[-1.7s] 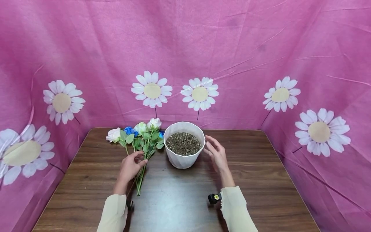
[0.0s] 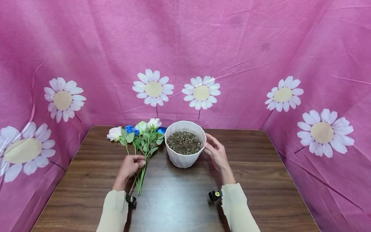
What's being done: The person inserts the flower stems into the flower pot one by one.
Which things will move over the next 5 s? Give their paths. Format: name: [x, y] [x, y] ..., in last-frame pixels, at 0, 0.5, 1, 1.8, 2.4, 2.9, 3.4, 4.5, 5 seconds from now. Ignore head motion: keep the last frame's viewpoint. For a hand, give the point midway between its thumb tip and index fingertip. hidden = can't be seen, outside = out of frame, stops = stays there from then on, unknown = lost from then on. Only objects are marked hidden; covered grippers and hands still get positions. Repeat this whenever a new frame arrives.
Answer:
dark blue rose: [162, 131] [160, 123] [148, 113] [134, 98] [138, 84] [122, 77] [130, 80] [138, 87] [140, 88]
left hand: [147, 163] [149, 158] [150, 152] [151, 138] [151, 126] [155, 115] [162, 117] [167, 120] [167, 121]

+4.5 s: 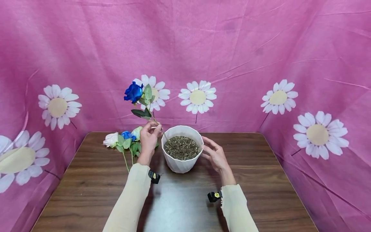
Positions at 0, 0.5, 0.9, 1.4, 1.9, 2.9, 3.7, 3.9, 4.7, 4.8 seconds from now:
dark blue rose: [134, 93] [136, 94] [137, 94] [139, 94] [141, 99] [141, 102] [144, 99] stops
left hand: [163, 125] [164, 126] [165, 126] [166, 127] [167, 130] [167, 130] [164, 132] [158, 135] [137, 144] [135, 145]

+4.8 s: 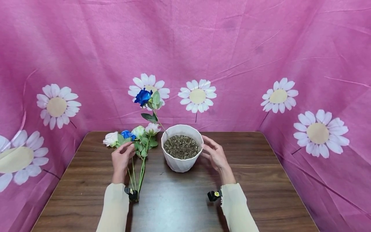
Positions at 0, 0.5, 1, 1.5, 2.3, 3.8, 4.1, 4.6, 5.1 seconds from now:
pale pink rose: [111, 139] [111, 139] [111, 139] [111, 139] [110, 139] [98, 127] [96, 127] [89, 124] [85, 116]
left hand: [135, 144] [128, 153] [127, 158] [127, 161] [127, 161] [124, 145] [124, 143] [123, 137] [124, 128]

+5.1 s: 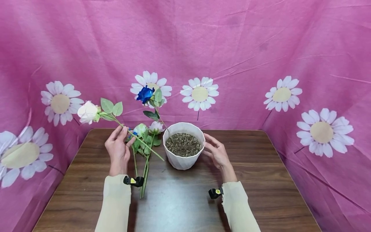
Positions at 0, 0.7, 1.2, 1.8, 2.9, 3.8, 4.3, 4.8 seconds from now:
pale pink rose: [88, 113] [88, 99] [101, 85] [130, 70] [177, 79] [200, 81] [199, 82] [200, 84]
left hand: [126, 126] [131, 113] [144, 105] [162, 101] [184, 106] [189, 109] [187, 110] [187, 112]

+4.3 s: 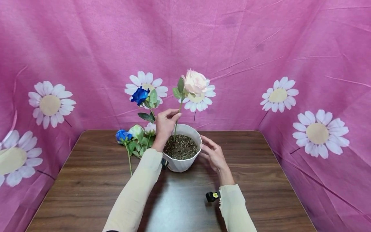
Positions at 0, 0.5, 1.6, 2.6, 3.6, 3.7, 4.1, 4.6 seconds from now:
pale pink rose: [195, 83] [196, 86] [190, 88] [185, 84] [179, 75] stops
left hand: [183, 112] [184, 114] [178, 116] [178, 116] [163, 122] [161, 123] [152, 130] [138, 137]

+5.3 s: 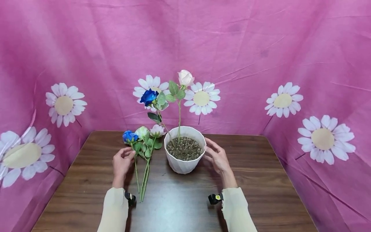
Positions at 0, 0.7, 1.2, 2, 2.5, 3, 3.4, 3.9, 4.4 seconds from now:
light blue rose: [130, 137] [130, 137] [128, 138] [112, 126] [108, 122] [105, 119] [100, 110] [102, 102] [108, 94]
left hand: [135, 151] [138, 160] [136, 161] [130, 150] [131, 145] [130, 140] [130, 133] [133, 126] [141, 120]

